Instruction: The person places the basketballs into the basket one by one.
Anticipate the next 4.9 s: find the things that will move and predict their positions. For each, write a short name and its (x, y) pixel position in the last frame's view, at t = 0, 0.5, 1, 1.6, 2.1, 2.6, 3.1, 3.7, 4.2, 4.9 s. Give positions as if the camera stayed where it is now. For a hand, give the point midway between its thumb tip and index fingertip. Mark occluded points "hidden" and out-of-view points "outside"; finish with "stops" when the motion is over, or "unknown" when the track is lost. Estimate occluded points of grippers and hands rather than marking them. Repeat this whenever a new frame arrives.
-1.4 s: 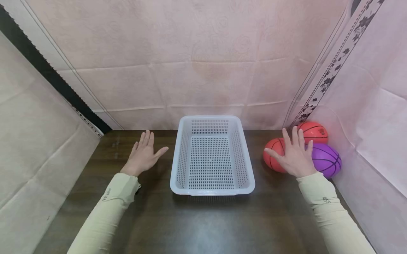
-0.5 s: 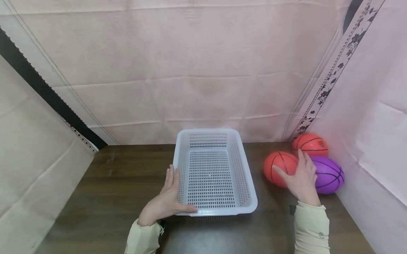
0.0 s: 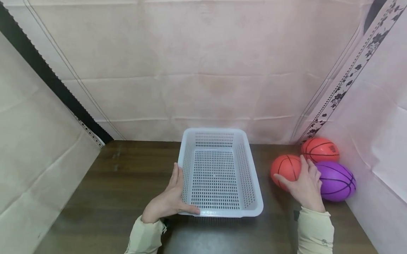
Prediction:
orange-red mini basketball: (287, 172) (288, 174) (286, 174) (288, 174) (290, 169) (289, 165) (289, 163) (286, 163) (284, 163) (278, 164)
right hand: (288, 164) (288, 169) (285, 169) (289, 167) (292, 162) (294, 159) (294, 158) (292, 157) (289, 158) (282, 162)

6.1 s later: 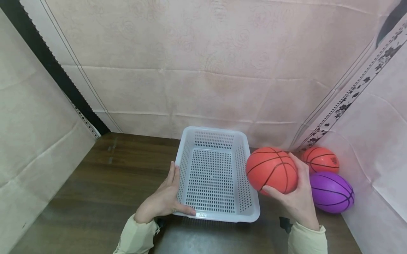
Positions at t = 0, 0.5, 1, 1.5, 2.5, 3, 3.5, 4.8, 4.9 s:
orange-red mini basketball: (272, 171) (265, 173) (260, 174) (256, 175) (244, 180) (239, 183) (234, 185) (223, 191) (222, 192)
right hand: (275, 171) (268, 171) (263, 173) (259, 174) (244, 178) (238, 181) (232, 183) (224, 185) (228, 182)

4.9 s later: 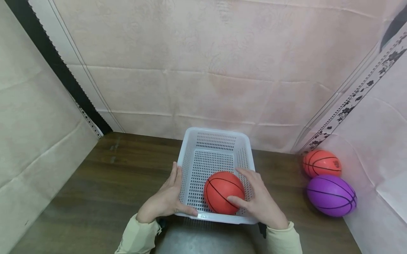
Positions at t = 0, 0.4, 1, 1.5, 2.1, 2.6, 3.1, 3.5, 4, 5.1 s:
right hand: (230, 184) (257, 173) (309, 171) (332, 176) (335, 181) (335, 185) (335, 188) (338, 191) (337, 192) (331, 191)

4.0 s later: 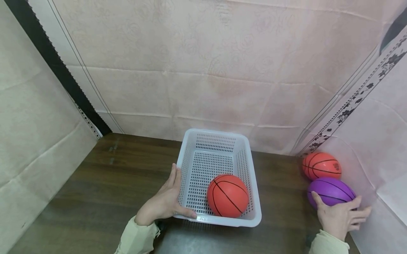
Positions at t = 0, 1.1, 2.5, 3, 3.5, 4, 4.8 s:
purple mini basketball: (331, 198) (328, 196) (326, 196) (326, 191) (323, 185) (312, 179) (306, 174)
right hand: (337, 195) (331, 193) (329, 190) (329, 187) (324, 182) (314, 177) (309, 173)

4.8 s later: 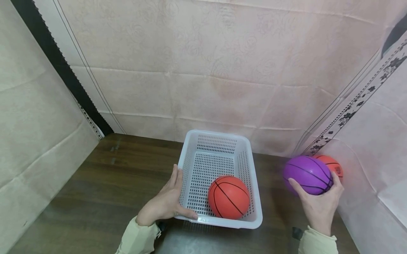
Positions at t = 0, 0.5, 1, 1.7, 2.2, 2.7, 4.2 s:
purple mini basketball: (308, 176) (305, 175) (298, 172) (290, 170) (284, 170) (278, 170) (260, 167)
right hand: (310, 175) (308, 174) (302, 172) (293, 172) (288, 171) (282, 172) (269, 171)

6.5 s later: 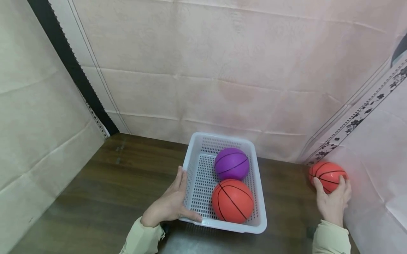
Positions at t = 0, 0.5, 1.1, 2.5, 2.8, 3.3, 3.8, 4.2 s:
orange-red mini basketball: (328, 177) (327, 177) (327, 177) (313, 197) (313, 199) (312, 198) (311, 196) (308, 191)
right hand: (330, 178) (332, 177) (328, 176) (322, 184) (319, 189) (315, 189) (314, 186) (315, 184)

